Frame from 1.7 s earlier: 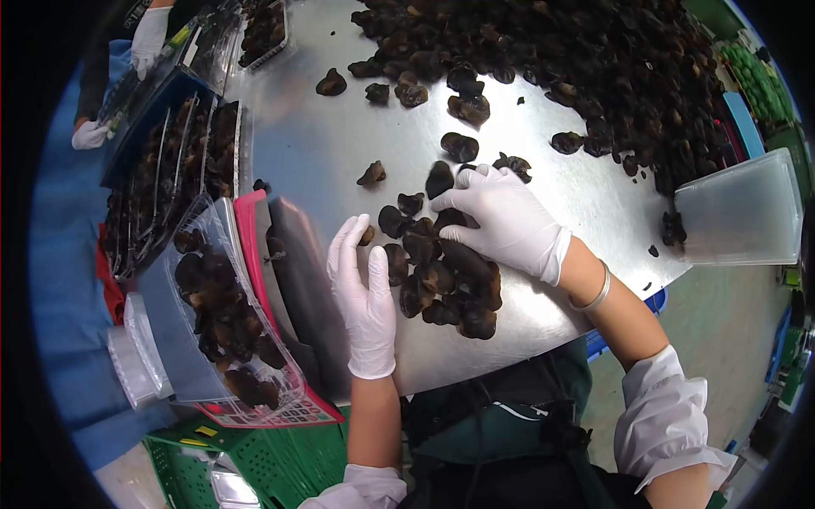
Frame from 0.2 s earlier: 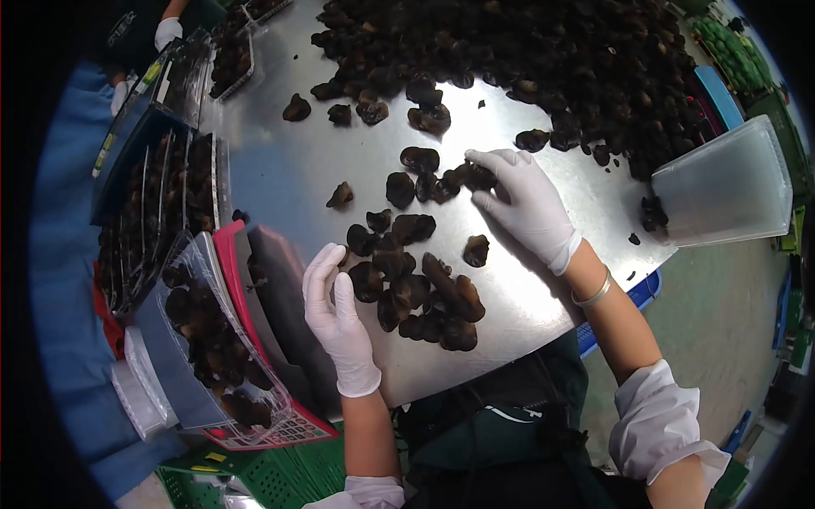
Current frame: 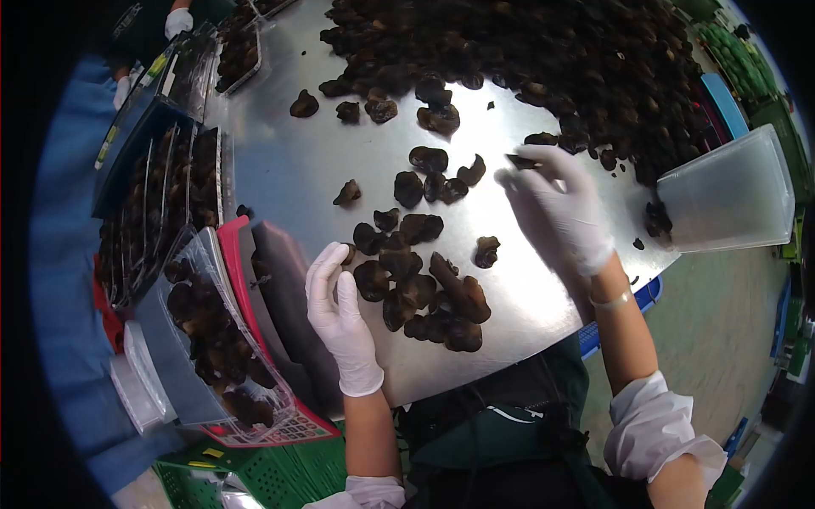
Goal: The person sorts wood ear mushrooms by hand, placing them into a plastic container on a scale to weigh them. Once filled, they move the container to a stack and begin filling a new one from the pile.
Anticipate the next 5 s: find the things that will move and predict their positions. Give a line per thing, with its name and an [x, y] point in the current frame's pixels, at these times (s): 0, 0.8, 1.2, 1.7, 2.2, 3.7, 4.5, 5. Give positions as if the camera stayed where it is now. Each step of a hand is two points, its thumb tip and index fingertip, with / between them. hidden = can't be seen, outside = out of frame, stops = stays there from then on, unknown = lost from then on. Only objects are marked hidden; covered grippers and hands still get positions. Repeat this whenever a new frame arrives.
left hand: [347, 274]/[344, 251] [340, 275]/[340, 251] [349, 274]/[347, 250] [348, 272]/[347, 248] [354, 272]/[353, 248] [345, 267]/[320, 244] [608, 495]/[638, 474] [463, 479]/[449, 493]
right hand: [523, 182]/[519, 157] [602, 227]/[608, 217] [599, 288]/[608, 251] [581, 258]/[587, 221] [505, 198]/[483, 161] [440, 115]/[430, 82] [412, 145]/[388, 142] [552, 169]/[543, 146]

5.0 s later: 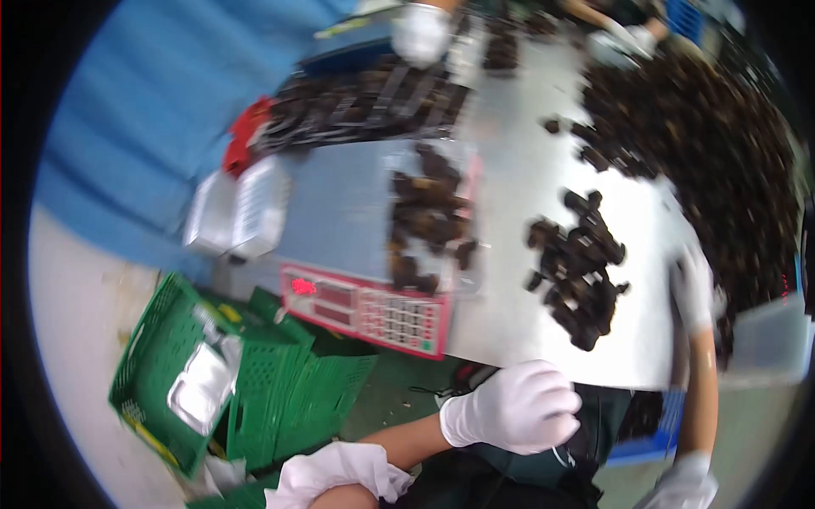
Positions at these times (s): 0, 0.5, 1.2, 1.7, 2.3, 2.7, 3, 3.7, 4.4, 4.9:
large handful of wood ear mushrooms: [577, 270] [577, 270] [580, 267] [585, 285] [585, 285] [581, 282] [582, 284] [580, 282] [580, 287] [598, 275]
left hand: [565, 421]/[557, 422] [299, 349]/[319, 360] [552, 307]/[536, 263] [545, 269]/[552, 238] [527, 324]/[516, 276] [543, 302]/[542, 262] [562, 305]/[564, 262] [556, 282]/[560, 244] [566, 341]/[571, 249] [586, 299]/[596, 243]
right hand: [680, 270]/[682, 251] [719, 356]/[717, 356] [591, 201]/[598, 172] [634, 266]/[621, 250] [654, 324]/[645, 323] [591, 319]/[581, 295] [622, 302]/[630, 266] [606, 280]/[615, 249] [590, 328]/[621, 255] [605, 305]/[618, 246]

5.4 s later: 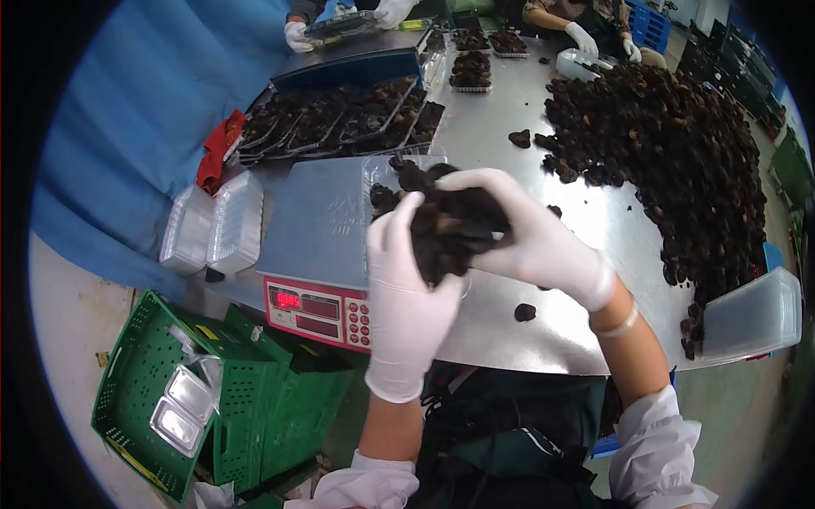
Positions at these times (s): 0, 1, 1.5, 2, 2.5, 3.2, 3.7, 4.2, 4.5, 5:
large handful of wood ear mushrooms: [452, 229] [415, 233] stops
large wood ear mushroom: hidden hidden hidden [438, 202] [441, 203] [466, 174] [439, 192] [448, 223] stops
round wood ear mushroom: hidden [323, 223] [331, 218] [572, 307] hidden hidden hidden hidden hidden hidden
left hand: [444, 266]/[417, 196] [368, 285]/[355, 243] [334, 221]/[332, 209] [548, 345]/[553, 314] [534, 356]/[538, 340] [535, 359]/[540, 344] [536, 359]/[539, 345] [536, 358]/[540, 345] [538, 358]/[542, 344] [467, 337]/[502, 322]
right hand: [473, 255]/[448, 187] [463, 216]/[441, 200] [566, 274]/[551, 267] [580, 290]/[569, 283] [415, 200]/[436, 186] [464, 158]/[464, 175] [403, 201]/[409, 195] [530, 250]/[526, 229] [499, 230]/[495, 219] [455, 248]/[441, 242]

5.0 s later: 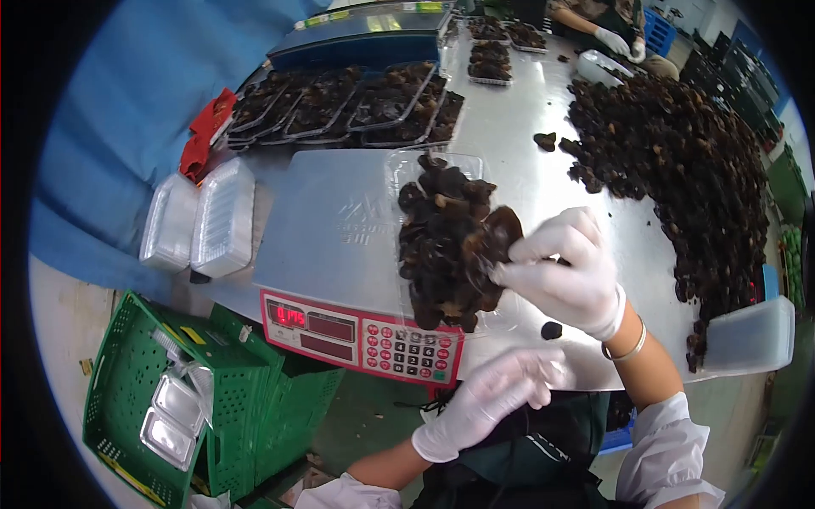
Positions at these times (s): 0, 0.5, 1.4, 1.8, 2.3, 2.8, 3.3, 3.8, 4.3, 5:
clear plastic tray: [446, 239] [446, 239] [446, 239] [446, 239] [446, 239] [446, 239] [446, 239] [454, 240] [389, 93] [387, 101]
large handful of wood ear mushrooms: [443, 246] [443, 246] [443, 246] [443, 246] [443, 246] [443, 246] [443, 246] [453, 245] [389, 96] [385, 107]
large wood ear mushroom: [492, 247] [562, 349] [588, 339] [610, 357] [468, 231] [437, 229] [437, 229] hidden hidden hidden
left hand: [530, 382]/[557, 358] [575, 368]/[583, 355] [620, 352]/[620, 348] [640, 369]/[634, 364] [532, 287]/[524, 229] [322, 220]/[318, 183] [269, 293]/[209, 237] [400, 295]/[395, 247] [343, 102]/[358, 86] [330, 113]/[337, 103]
right hand: [512, 278]/[507, 276] [592, 368]/[594, 364] [669, 365]/[649, 355] [691, 368]/[686, 363] [662, 361]/[649, 357] [645, 350]/[639, 346] [596, 317]/[607, 324] [506, 256]/[508, 263] [419, 97]/[425, 105] [544, 165]/[527, 174]

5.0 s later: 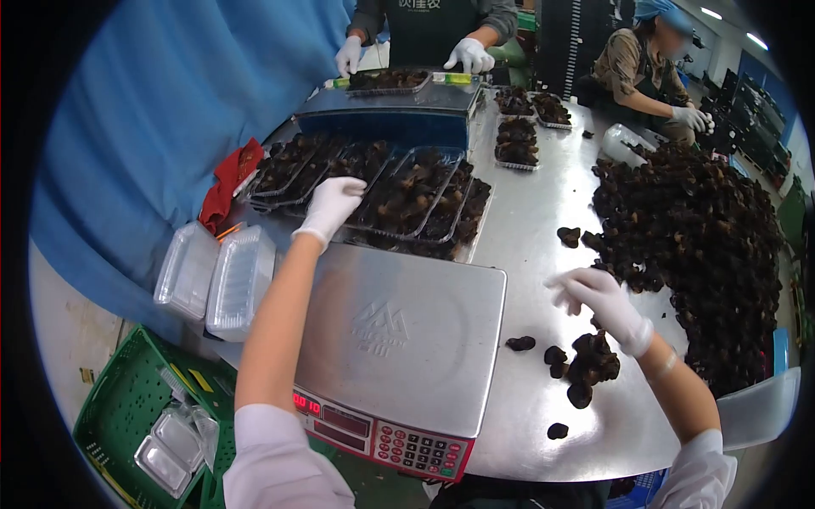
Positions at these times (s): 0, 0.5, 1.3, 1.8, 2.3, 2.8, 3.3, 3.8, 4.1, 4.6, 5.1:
clear plastic tray: hidden [242, 282] [243, 275] [313, 312] [623, 385] [647, 391] [644, 384] [622, 401] [633, 403] [638, 398] [449, 302]
left hand: [355, 198]/[362, 186] [256, 290]/[249, 289] [235, 271]/[237, 281] [310, 343]/[310, 347] [619, 441]/[622, 432] [647, 449]/[653, 445] [641, 451]/[650, 443] [622, 469]/[639, 455] [417, 141]/[383, 107] [628, 464]/[660, 402] [452, 431]/[474, 402]
right hand: [567, 283]/[550, 289] [676, 385]/[664, 384] [664, 429]/[652, 427] [640, 416]/[627, 402] [602, 474]/[639, 382] [629, 471]/[652, 395] [629, 473]/[651, 402] [621, 485]/[639, 410] [640, 485]/[646, 411] [653, 477]/[642, 404] [604, 455]/[602, 416]

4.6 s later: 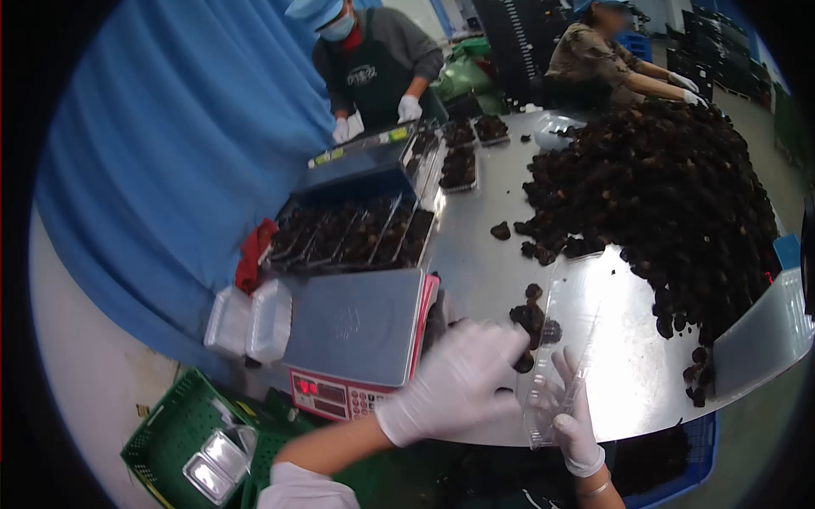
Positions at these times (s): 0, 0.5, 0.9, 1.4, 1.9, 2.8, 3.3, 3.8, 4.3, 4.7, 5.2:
clear plastic tray: [567, 350] [378, 293] [353, 323] stops
small handful of wood ear mushrooms: [532, 324] [532, 324] [532, 324] [536, 320] [537, 319] [528, 342] [523, 345] [525, 348] [362, 305] [329, 333] [329, 333]
small wood ear mushroom: hidden hidden hidden hidden hidden hidden hidden hidden [438, 344] [438, 344] [480, 343]
left hand: [514, 399]/[522, 332] [362, 364]/[367, 339] [361, 387]/[359, 363] [293, 232]/[304, 199] [365, 259]/[380, 244] [524, 356]/[488, 321] [513, 376]/[479, 307] [517, 365]/[519, 335] [369, 324]/[355, 295] [324, 355]/[310, 327] [293, 334]/[283, 321]
right hand: [556, 418]/[565, 353] [504, 396]/[501, 361] [499, 370]/[490, 356] [471, 348]/[469, 334] [503, 356]/[494, 335] [546, 319]/[535, 304] [538, 379]/[536, 297] [526, 357]/[525, 333] [360, 321]/[355, 293] [359, 304]/[344, 287] [491, 353]/[480, 336]

